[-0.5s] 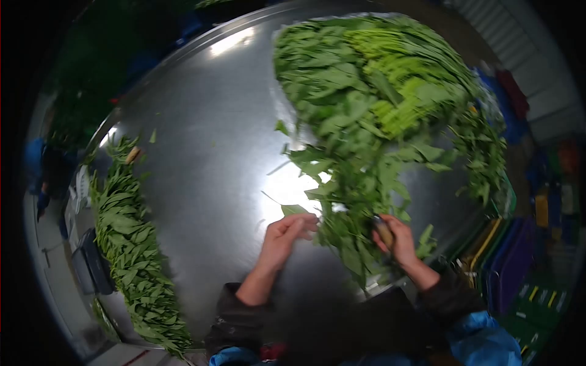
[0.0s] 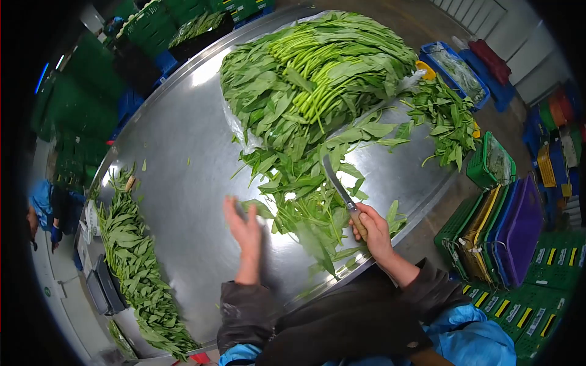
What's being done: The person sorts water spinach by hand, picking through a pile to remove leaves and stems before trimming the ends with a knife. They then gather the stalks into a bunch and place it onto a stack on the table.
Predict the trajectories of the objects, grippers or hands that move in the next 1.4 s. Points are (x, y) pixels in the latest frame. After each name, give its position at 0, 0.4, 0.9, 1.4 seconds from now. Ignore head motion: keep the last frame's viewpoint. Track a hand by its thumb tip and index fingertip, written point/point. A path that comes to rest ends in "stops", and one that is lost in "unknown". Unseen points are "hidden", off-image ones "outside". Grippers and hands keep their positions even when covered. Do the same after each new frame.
curved knife with wooden handle: (347, 199) (361, 207) (319, 232) (325, 228)
pile of loose water spinach leaves and trimmings: (309, 201) (315, 203) (358, 205) (358, 205)
left hand: (255, 206)/(237, 196) (286, 187)/(274, 175) (259, 256)/(239, 245) (238, 230)/(221, 221)
right hand: (362, 214)/(351, 209) (374, 225)/(362, 217) (338, 243)/(330, 235) (342, 241)/(334, 234)

